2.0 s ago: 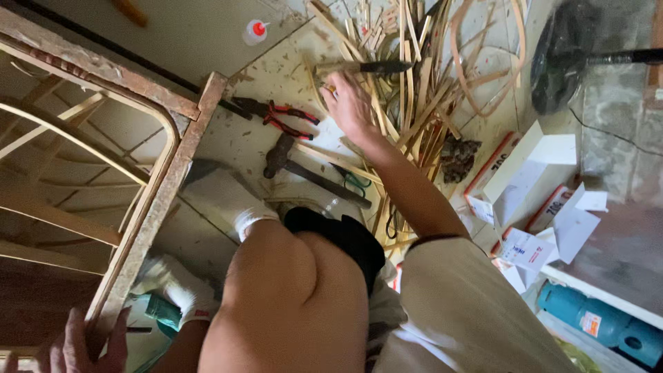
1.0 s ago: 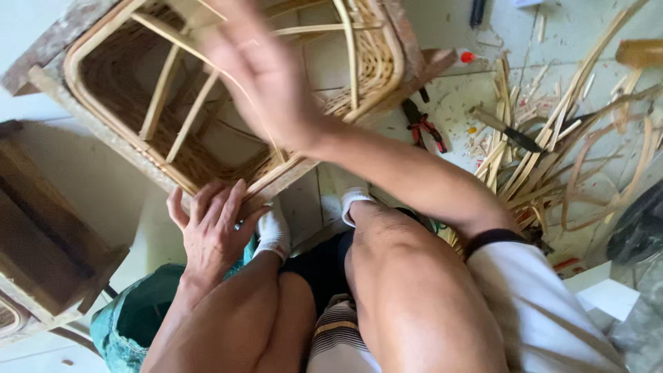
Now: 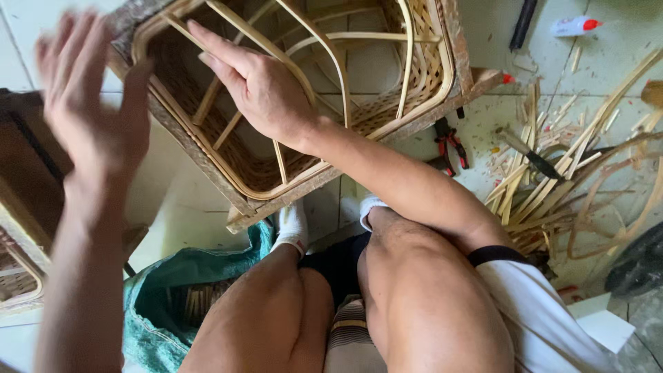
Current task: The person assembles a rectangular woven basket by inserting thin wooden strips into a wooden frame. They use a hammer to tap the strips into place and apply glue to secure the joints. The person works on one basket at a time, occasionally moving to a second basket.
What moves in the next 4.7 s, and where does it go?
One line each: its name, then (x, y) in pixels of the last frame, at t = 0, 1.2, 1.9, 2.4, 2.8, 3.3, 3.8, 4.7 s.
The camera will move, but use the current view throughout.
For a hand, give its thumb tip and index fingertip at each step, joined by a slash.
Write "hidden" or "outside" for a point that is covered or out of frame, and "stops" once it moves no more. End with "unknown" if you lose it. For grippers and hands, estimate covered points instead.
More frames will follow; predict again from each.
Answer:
rectangular woven basket in wooden frame: (295, 67) (284, 80) (271, 66) (277, 65) (283, 59) (290, 64) (296, 40) (288, 71)
dark metal hammer: hidden hidden (424, 186) (448, 190) (420, 156) (333, 199) (182, 112) outside
left hand: (137, 76)/(121, 34) (227, 166)/(231, 144) (259, 210)/(283, 188) (261, 210)/(284, 187) (275, 211)/(288, 185) (178, 180)/(186, 156) (179, 176)/(188, 150) (178, 36)/outside
right hand: (209, 64)/(194, 22) (391, 133)/(399, 120) (406, 214)/(422, 189) (439, 207)/(442, 196) (426, 171)/(424, 156) (352, 204)/(338, 175) (218, 135)/(211, 109) outside

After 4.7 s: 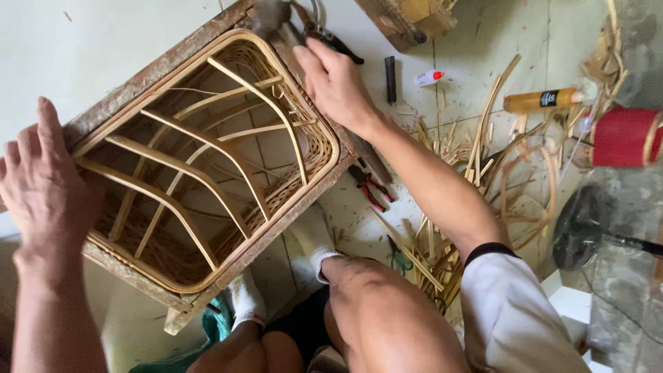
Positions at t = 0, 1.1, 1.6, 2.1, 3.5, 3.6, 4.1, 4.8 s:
rectangular woven basket in wooden frame: (207, 164) (183, 158) (140, 145) (95, 131) (213, 145) (209, 144) (210, 145) (205, 149)
dark metal hammer: (290, 41) (367, 245) (363, 238) (361, 222) stops
red and black pliers: (367, 187) (367, 187) (367, 187) (367, 187) (181, 56) (166, 54) (150, 60) (158, 69)
left hand: (98, 162)/(31, 96) (75, 154)/(47, 170) unknown
right hand: (303, 55)/(294, 51) (365, 259)/(371, 245) (360, 251)/(365, 237) (364, 222)/(373, 211) (212, 101)/(200, 92) (184, 87)/(184, 86) (154, 89)/(173, 96) (150, 85)/(157, 104)

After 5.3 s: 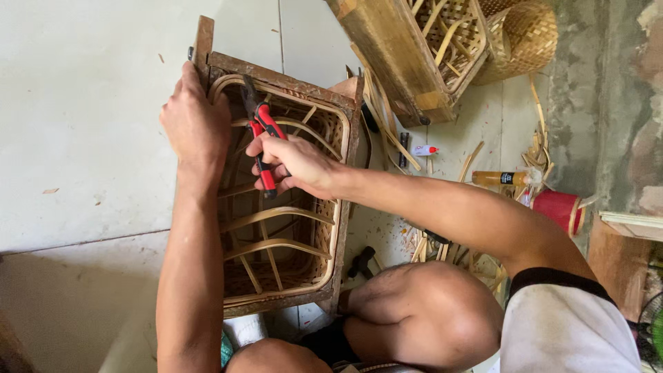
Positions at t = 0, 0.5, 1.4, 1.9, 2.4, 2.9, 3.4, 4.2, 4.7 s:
rectangular woven basket in wooden frame: (267, 192) (272, 191) (253, 189) (209, 189) (237, 186) (233, 190) (234, 191) (240, 175) (244, 205)
dark metal hammer: (364, 266) (364, 266) (364, 266) (371, 275) (387, 246) (245, 81) (161, 64) (158, 190) (279, 307)
red and black pliers: (261, 126) (289, 114) (368, 243) (376, 241) stops
left hand: (216, 94)/(195, 70) (222, 108)/(200, 79) (192, 279)/(147, 265) (168, 303)/(148, 299) (231, 322)/(249, 291) (223, 325)/(252, 290) (183, 301)/(156, 280) (183, 298)/(161, 279) (201, 340)/(174, 326)
right hand: (262, 138)/(253, 154) (295, 139)/(287, 147) (370, 262)/(380, 256) (377, 332)/(379, 316) (388, 290)/(388, 286) (265, 101)/(261, 99) (183, 83)/(185, 92) (188, 205)/(164, 184) (297, 309)/(276, 289)

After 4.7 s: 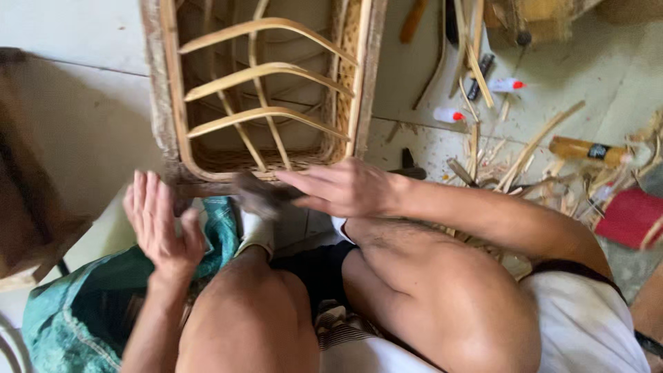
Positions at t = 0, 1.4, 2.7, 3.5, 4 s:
rectangular woven basket in wooden frame: (267, 67) (230, 66) (246, 63) (265, 55) (273, 40)
dark metal hammer: (280, 195) (385, 179) outside outside outside
left hand: (193, 203)/(166, 177) (217, 206)/(209, 179) (172, 153)/(152, 125) (187, 169)/(168, 146) (190, 157)/(168, 135)
right hand: (299, 203)/(280, 170) (382, 194)/(386, 163) outside outside outside

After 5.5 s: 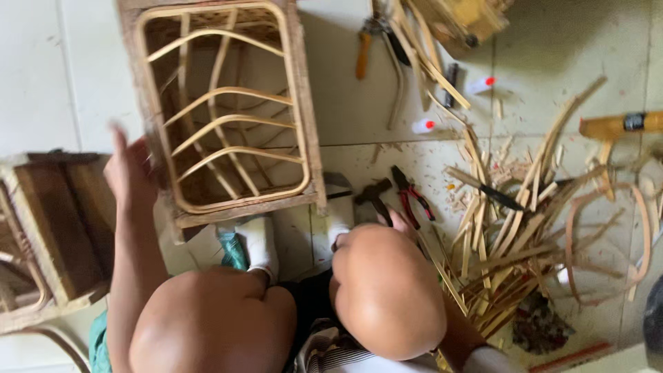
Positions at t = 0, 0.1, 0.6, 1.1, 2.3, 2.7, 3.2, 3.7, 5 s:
rectangular woven basket in wooden frame: (223, 109) (222, 109) (215, 108) (216, 111) (229, 101) (240, 100) (233, 99) (230, 97) (223, 103)
small white glue bottle with red nozzle: (423, 126) (423, 126) (423, 126) (423, 126) (381, 53) outside outside outside outside
left hand: (120, 131)/(145, 145) (146, 164)/(155, 167) (238, 231)/(239, 204) (230, 228)/(241, 203) (187, 175)/(168, 159) (165, 89)/(155, 79) (165, 82)/(150, 70) (164, 81)/(149, 67) (158, 89)/(144, 74)
right hand: (377, 218)/(384, 205) (379, 212)/(387, 199) (327, 146)/(331, 151) (329, 141)/(338, 150) (374, 75)/(387, 49) (262, 23)/outside (226, 15)/outside (221, 8)/outside outside

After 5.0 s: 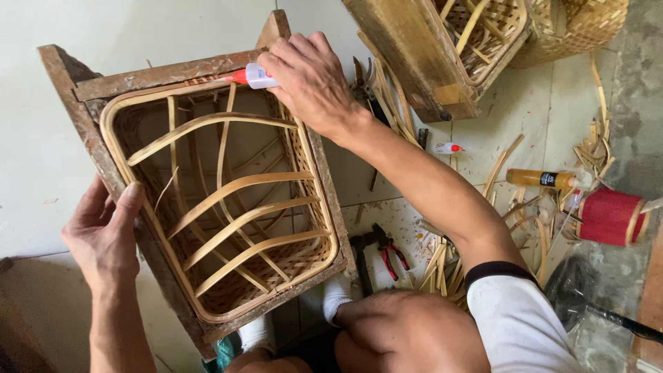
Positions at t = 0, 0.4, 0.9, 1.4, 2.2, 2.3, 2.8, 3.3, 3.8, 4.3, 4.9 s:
rectangular woven basket in wooden frame: (215, 195) (214, 195) (210, 191) (205, 189) (201, 188) (201, 185) (202, 181) (202, 182) (218, 190) (222, 190) (223, 188)
small white glue bottle with red nozzle: (257, 76) (291, 75) (325, 95) (316, 145) (322, 183) (319, 180) (331, 221) (339, 249) (358, 277) (355, 257) (354, 253)
left hand: (134, 190)/(107, 168) (134, 192)/(106, 169) (128, 197)/(111, 175) (201, 320)/(170, 297) (199, 321)/(176, 306) (199, 321)/(175, 305) (196, 323)/(175, 307) (196, 322)/(178, 307) (190, 312)/(166, 296) (222, 306)/(171, 281) (224, 306)/(174, 280)
right hand: (275, 84)/(267, 59) (297, 85)/(296, 58) (317, 115)/(326, 96) (318, 150)/(318, 154) (326, 188)/(324, 192) (322, 184)/(322, 191) (333, 227)/(334, 230) (340, 256)/(342, 261) (357, 294)/(361, 273) (361, 266)/(361, 248) (365, 259)/(363, 245)

